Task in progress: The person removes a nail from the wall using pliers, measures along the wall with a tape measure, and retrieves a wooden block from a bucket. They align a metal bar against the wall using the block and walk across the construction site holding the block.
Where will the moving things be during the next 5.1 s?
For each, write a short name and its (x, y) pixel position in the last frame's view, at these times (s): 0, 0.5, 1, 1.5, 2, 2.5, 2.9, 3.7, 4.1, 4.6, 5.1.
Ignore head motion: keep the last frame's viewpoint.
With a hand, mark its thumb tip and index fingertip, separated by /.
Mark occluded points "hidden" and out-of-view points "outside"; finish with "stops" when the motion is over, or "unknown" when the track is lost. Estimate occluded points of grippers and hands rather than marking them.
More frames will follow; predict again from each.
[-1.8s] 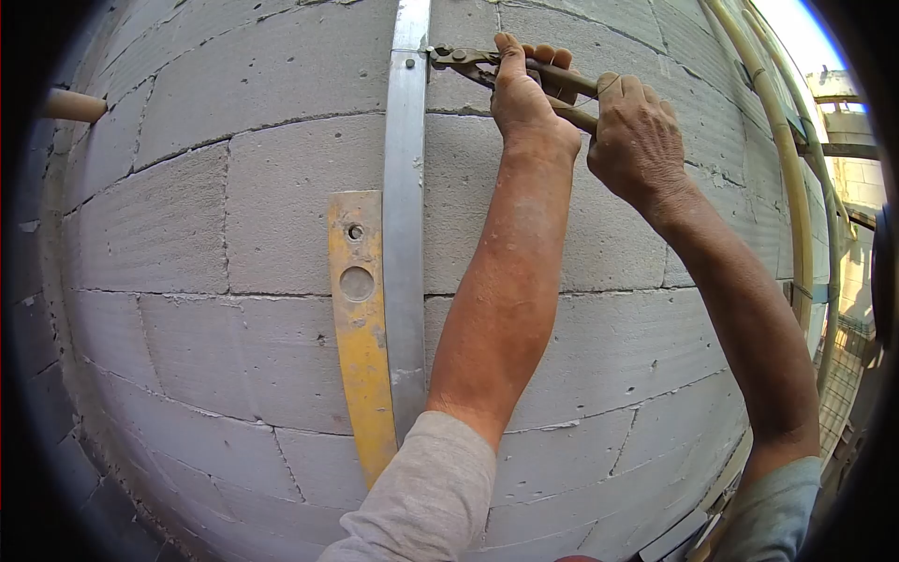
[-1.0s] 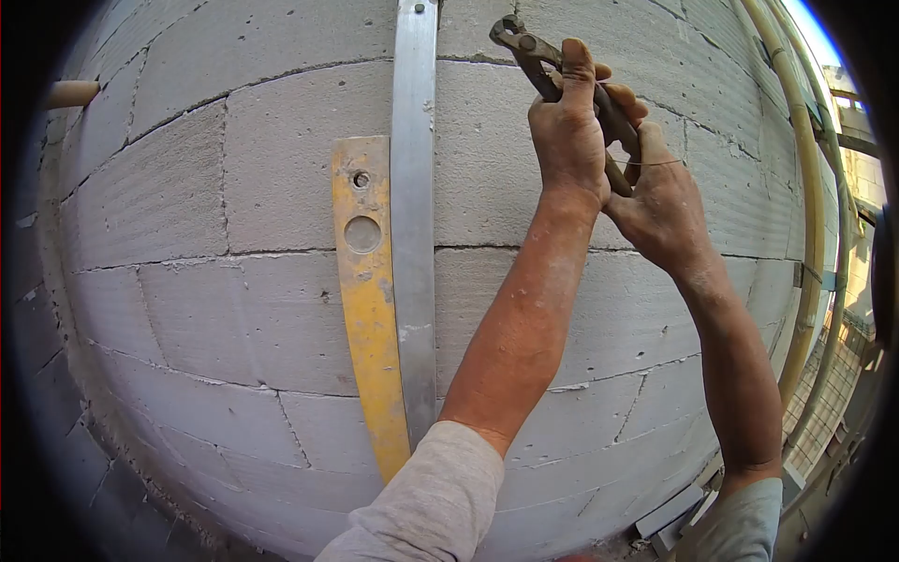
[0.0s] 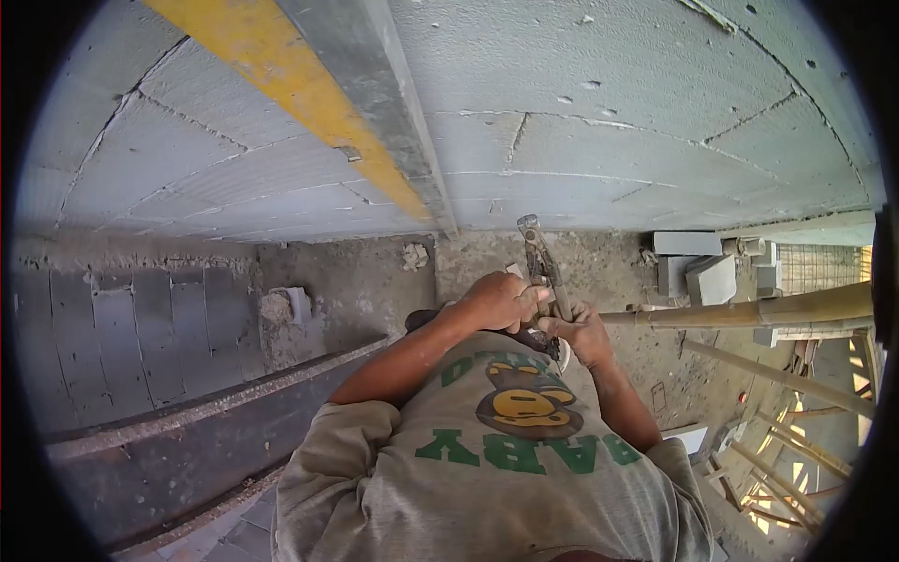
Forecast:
rusty pincer pliers: (545, 274) (533, 387) (499, 399) (530, 350) stops
teal tape measure: hidden (541, 277) (541, 277) (541, 277) (541, 277) (541, 277) (541, 277) (541, 280) (545, 267) (506, 316) (504, 339)
small wooden block: hidden (516, 277) (516, 277) (516, 277) (516, 277) (516, 277) (516, 277) (516, 277) (518, 279) (497, 343) (504, 377)
left hand: (546, 293)/(522, 318) (441, 311)/(444, 311) (451, 338)/(429, 349) (508, 380)/(484, 391) (527, 414)/(510, 408) (518, 393)/(495, 381) (515, 332)/(523, 320) (532, 284)/(552, 286) (548, 279)/(553, 267) (521, 320)/(508, 324) (517, 347)/(505, 349)
right hand: (543, 324)/(544, 318) (526, 390)/(527, 390) (502, 403)/(501, 405) (535, 386)/(532, 387) (545, 404)/(531, 401) (545, 396)/(539, 387) (480, 404)/(470, 399) (507, 297)/(506, 296) (518, 286)/(520, 284) (496, 346)/(498, 353) (518, 386)/(520, 392)

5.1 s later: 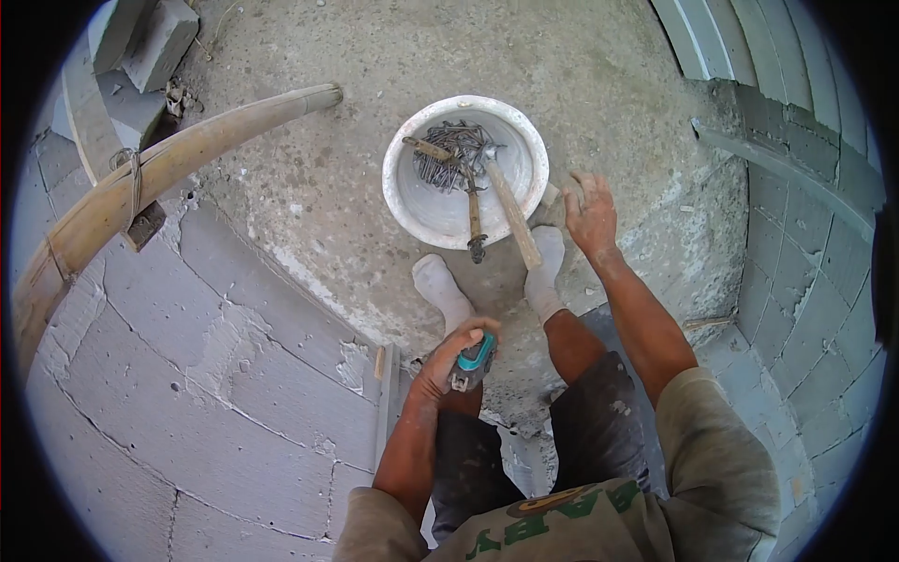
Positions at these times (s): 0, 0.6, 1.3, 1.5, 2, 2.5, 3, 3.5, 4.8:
teal tape measure: (473, 355) (430, 361) (707, 492) (777, 527) hidden hidden (845, 354) (806, 267) (772, 176)
left hand: (475, 325)/(494, 332) (434, 328)/(459, 351) (679, 399)/(644, 395) (787, 454)/(758, 452) unknown
right hand: (563, 194)/(573, 176) (444, 197)/(447, 195) (678, 455)/(670, 406) (778, 492)/(768, 454) (821, 490)/(811, 480) (787, 492)/(782, 495) (775, 437)/(771, 432) (753, 321)/(747, 319) (747, 262)/(741, 259)

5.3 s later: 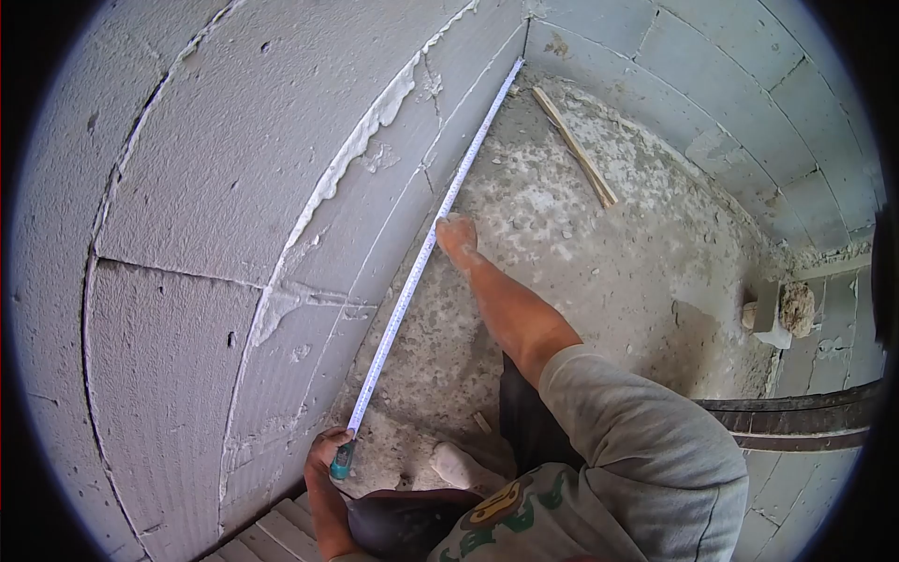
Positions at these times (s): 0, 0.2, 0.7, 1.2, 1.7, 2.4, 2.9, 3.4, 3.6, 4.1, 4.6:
teal tape measure: (343, 459) (345, 459) (333, 464) (320, 465) (321, 466) (321, 467) (314, 472) (310, 476) (311, 476) (312, 473) (322, 476)
left hand: (350, 432)/(353, 436) (354, 434)/(357, 436) (337, 438)/(338, 439) (318, 439)/(319, 440) (317, 437)/(318, 439) (315, 439)/(317, 444) (309, 442)/(311, 448) (300, 447)/(301, 451) (299, 449)/(299, 452) (297, 447)/(295, 452) (308, 453)/(307, 456)
right hand: (440, 224)/(441, 229) (444, 223)/(445, 227) (444, 203)/(442, 207) (439, 185)/(440, 191) (417, 203)/(423, 210) (412, 215)/(413, 225) (408, 213)/(409, 221) (404, 205)/(405, 208) (405, 204)/(407, 210) (407, 207)/(409, 216) (419, 197)/(429, 200)

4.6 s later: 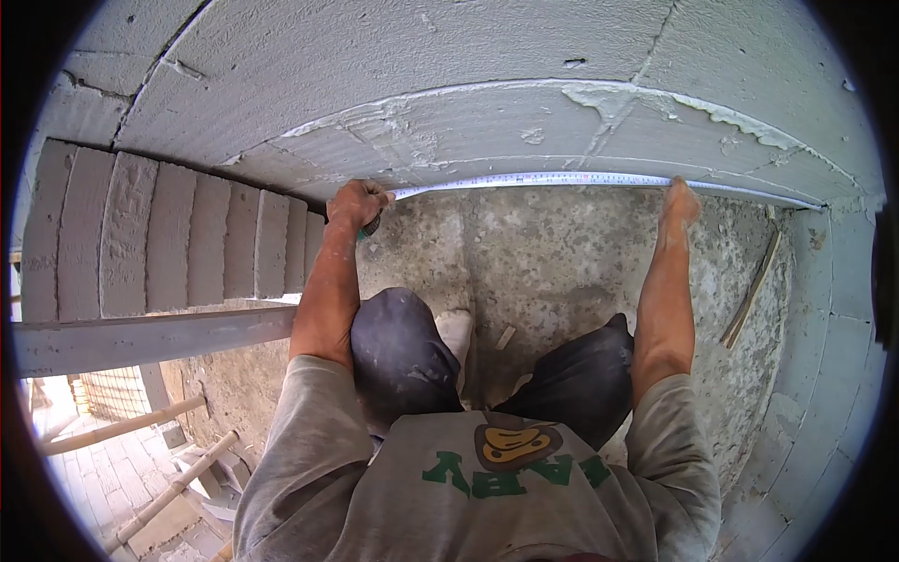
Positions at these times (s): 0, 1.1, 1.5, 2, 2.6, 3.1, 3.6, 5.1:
teal tape measure: (369, 225) (377, 221) (381, 225) (385, 218) (386, 221) (405, 213) (403, 212) (387, 221)
left hand: (392, 197)/(383, 198) (399, 179)/(377, 183) (401, 189)/(384, 195) (403, 175)/(386, 181) (404, 173)/(385, 179) (388, 182)/(383, 182) (405, 178)/(385, 181) (404, 175)/(385, 185)
right hand: (677, 178)/(674, 187) (673, 179)/(674, 182) (670, 180)/(669, 184) (681, 175)/(671, 182) (681, 173)/(673, 178) (667, 184)/(667, 182) (629, 186)/(635, 181) (453, 196)/(448, 196)

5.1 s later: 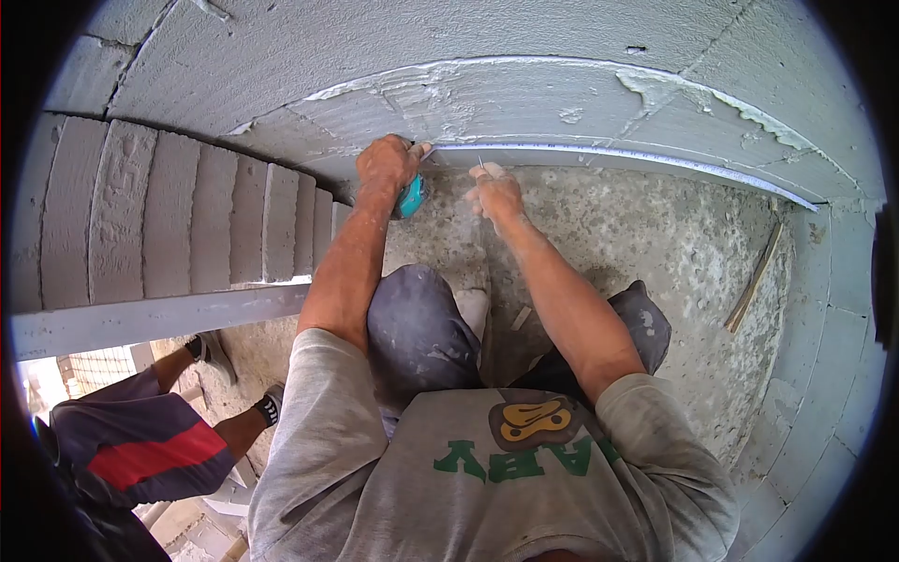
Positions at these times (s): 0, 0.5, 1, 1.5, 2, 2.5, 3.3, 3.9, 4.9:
steel nail: (482, 164) (501, 157) (522, 144) (519, 144) (491, 162) (490, 160) (517, 152) stops
right hand: (480, 172)/(473, 172) (497, 167)/(489, 168) (520, 150)/(516, 152) (520, 154)/(517, 152) (492, 171)/(487, 171) (491, 173)/(482, 173) (515, 162)/(508, 163) stops

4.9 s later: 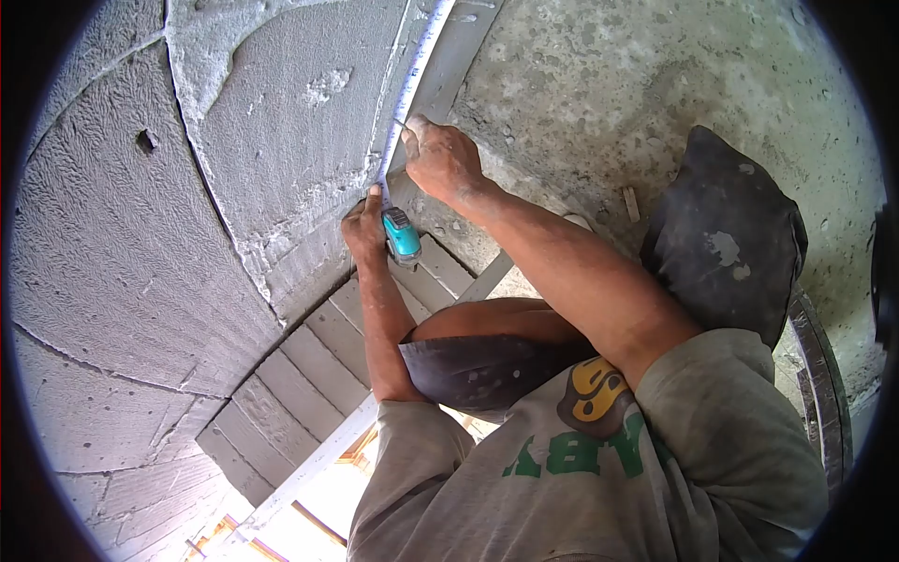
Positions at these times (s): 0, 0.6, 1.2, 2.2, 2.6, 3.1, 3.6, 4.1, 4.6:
steel nail: (400, 125) (391, 171) (389, 168) (387, 169) (387, 173) (383, 171) (384, 172) (380, 172) (370, 177)
right hand: (408, 135)/(413, 132) (400, 185)/(406, 177) (399, 187)/(403, 176) (385, 188)/(397, 180) (391, 192)/(398, 182) (388, 188)/(394, 181) (387, 189)/(394, 183) (379, 185)/(389, 183) (374, 189)/(382, 187)

